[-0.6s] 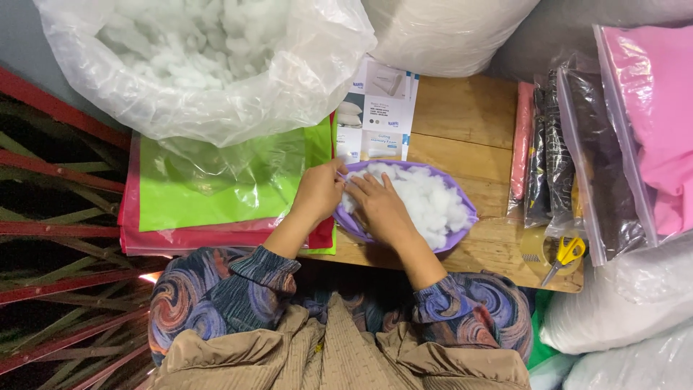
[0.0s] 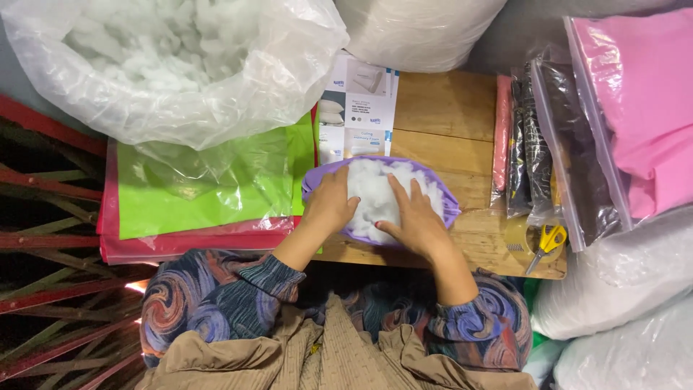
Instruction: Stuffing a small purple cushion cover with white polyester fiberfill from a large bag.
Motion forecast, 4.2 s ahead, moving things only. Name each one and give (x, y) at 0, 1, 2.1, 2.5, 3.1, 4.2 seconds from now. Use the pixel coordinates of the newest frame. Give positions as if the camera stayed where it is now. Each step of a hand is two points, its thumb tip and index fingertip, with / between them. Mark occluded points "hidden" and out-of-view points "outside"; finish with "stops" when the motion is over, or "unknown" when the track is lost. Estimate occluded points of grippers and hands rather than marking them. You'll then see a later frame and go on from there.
left hand: (357, 199)/(345, 169) (369, 207)/(364, 180) (378, 206)/(376, 184) (381, 212)/(377, 180) (367, 195)/(369, 170) (344, 180)/(346, 170)
right hand: (380, 225)/(391, 177) (398, 228)/(391, 190) (390, 205)/(389, 183) (391, 238)/(388, 191) (389, 220)/(383, 179) (377, 203)/(372, 177)

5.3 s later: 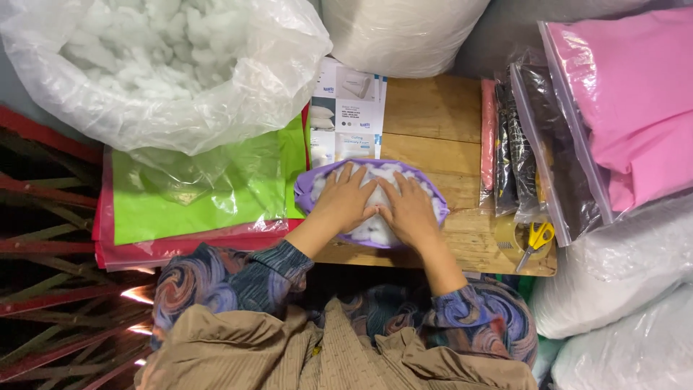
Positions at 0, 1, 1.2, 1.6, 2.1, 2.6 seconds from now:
left hand: (377, 210)/(376, 183) (378, 219)/(382, 199) (354, 181)/(358, 173) (327, 197)/(320, 192) (329, 190)/(335, 185) (323, 187)/(332, 181)
right hand: (378, 208)/(381, 182) (393, 216)/(387, 187) (377, 201)/(371, 182) (353, 204)/(358, 175) (358, 196)/(356, 174) (333, 208)/(330, 187)

